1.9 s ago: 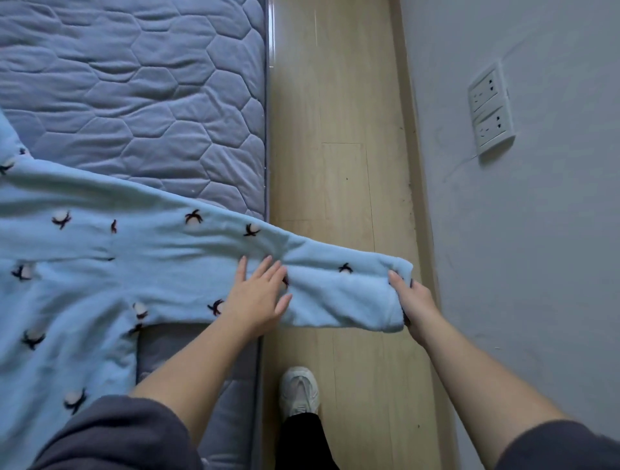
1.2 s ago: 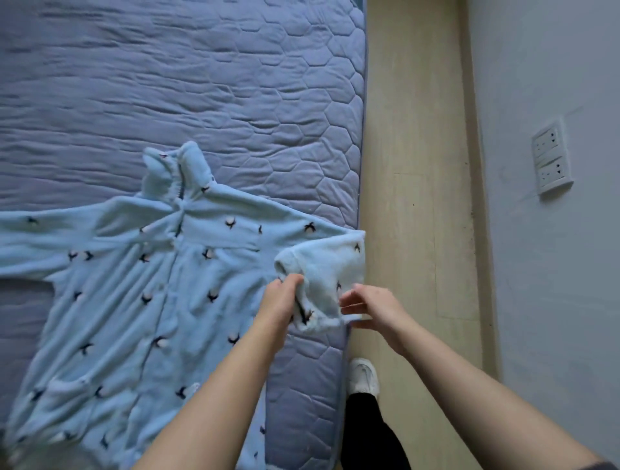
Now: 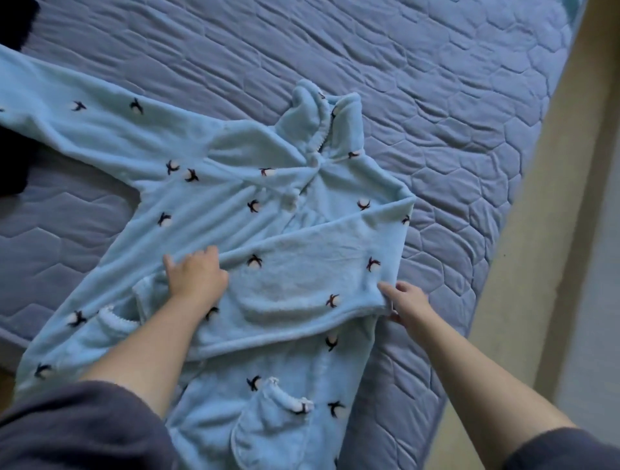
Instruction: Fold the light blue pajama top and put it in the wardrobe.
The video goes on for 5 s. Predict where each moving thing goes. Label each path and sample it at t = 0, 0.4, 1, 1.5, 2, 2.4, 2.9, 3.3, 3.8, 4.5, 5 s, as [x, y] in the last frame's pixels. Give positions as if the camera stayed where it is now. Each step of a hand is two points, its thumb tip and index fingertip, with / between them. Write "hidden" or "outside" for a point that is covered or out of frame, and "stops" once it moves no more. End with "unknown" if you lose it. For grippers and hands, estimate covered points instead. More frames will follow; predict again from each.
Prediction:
light blue fleece pajama top: [262, 286] [263, 278] [217, 264] [217, 264] [216, 212] [212, 237] [255, 290] [254, 289] [256, 285] [263, 269] [260, 266]
left hand: [213, 264]/[209, 256] [236, 282]/[220, 249] [107, 269]/[113, 232] outside outside [15, 156]/[42, 132] [177, 259]/[191, 267] [180, 296]/[179, 289] [194, 184]/[177, 167] [172, 188]/[169, 197] [166, 200]/[153, 206]
right hand: [379, 284]/[378, 288] [345, 280]/[353, 241] [210, 269]/[231, 239] [83, 198]/[111, 166] [98, 195]/[119, 168] [43, 65]/[46, 95] [279, 361]/[283, 342] [294, 410]/[325, 398] [266, 253]/[290, 234] [211, 149]/[228, 133] [199, 148]/[215, 117]

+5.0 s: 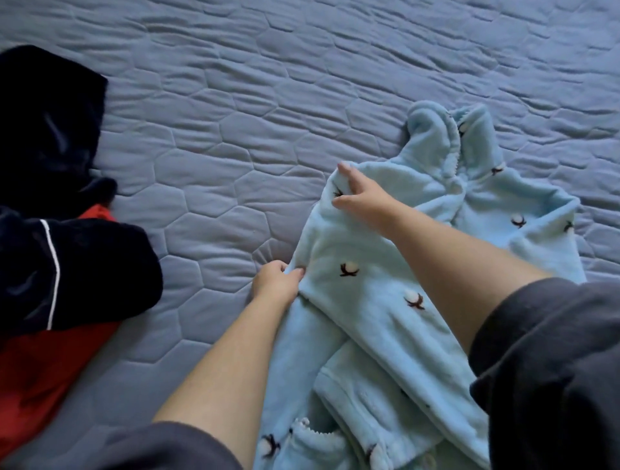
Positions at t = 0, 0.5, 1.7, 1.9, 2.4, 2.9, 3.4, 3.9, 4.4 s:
light blue fleece pajama top: [407, 315] [417, 324] [423, 344] [454, 355] [534, 170] [437, 199] [428, 253] [407, 372] [391, 373]
left hand: [300, 266]/[290, 278] [309, 284]/[290, 295] outside outside outside [423, 239]/[395, 262] [384, 309]/[370, 304] [312, 375]/[277, 370] [337, 390]/[327, 393]
right hand: [336, 200]/[340, 162] [441, 308]/[455, 277] outside outside outside [506, 291]/[526, 230] [506, 387]/[501, 357] outside [493, 326]/[521, 296]

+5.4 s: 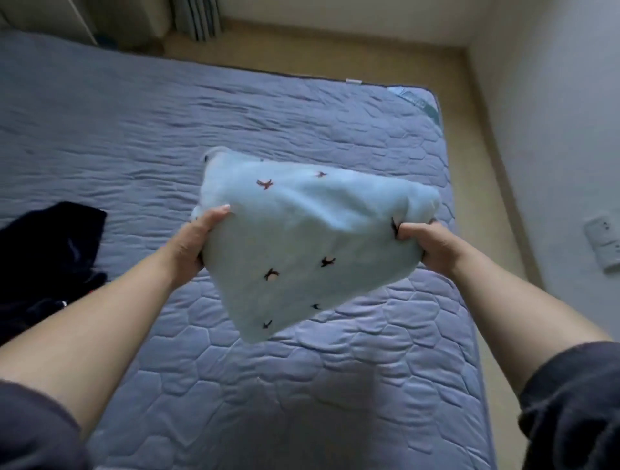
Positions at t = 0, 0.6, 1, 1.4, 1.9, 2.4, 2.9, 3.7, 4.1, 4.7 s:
light blue fleece pajama top: [310, 237] [317, 344] [323, 342] [323, 383] [315, 388] [319, 400] [315, 387] [315, 394] [315, 403] outside
left hand: [228, 208]/[243, 212] [263, 358]/[249, 357] [271, 365]/[267, 338] [250, 433]/[246, 437] outside/[279, 458] [302, 449]/[310, 410] [270, 414]/[278, 378] outside outside outside
right hand: [395, 238]/[385, 223] [369, 401]/[367, 379] [381, 370]/[373, 353] outside [363, 419]/[370, 428] [369, 409]/[382, 377] [353, 429]/[363, 396] outside outside outside

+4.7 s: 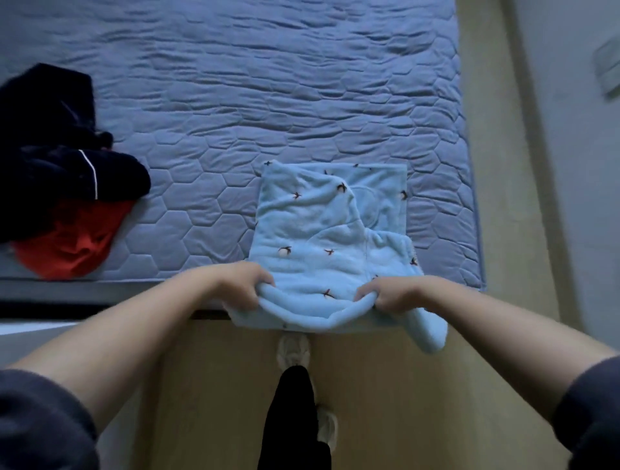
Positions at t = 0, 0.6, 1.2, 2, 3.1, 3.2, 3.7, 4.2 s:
light blue fleece pajama top: [331, 247] [324, 205] [337, 198] [334, 212] [333, 212] [332, 210] [339, 194] [237, 140]
left hand: [251, 299]/[265, 302] [264, 148]/[259, 147] [301, 172]/[296, 153] [298, 195]/[286, 174] [290, 183]/[268, 164] [288, 183]/[266, 174] [274, 159]/[271, 173] unknown
right hand: [382, 301]/[357, 308] [374, 166]/[369, 164] [315, 195]/[317, 173] [378, 183]/[382, 167] [370, 198]/[380, 180] [381, 198]/[402, 184] [406, 186]/[404, 195] [450, 10]/[428, 50]

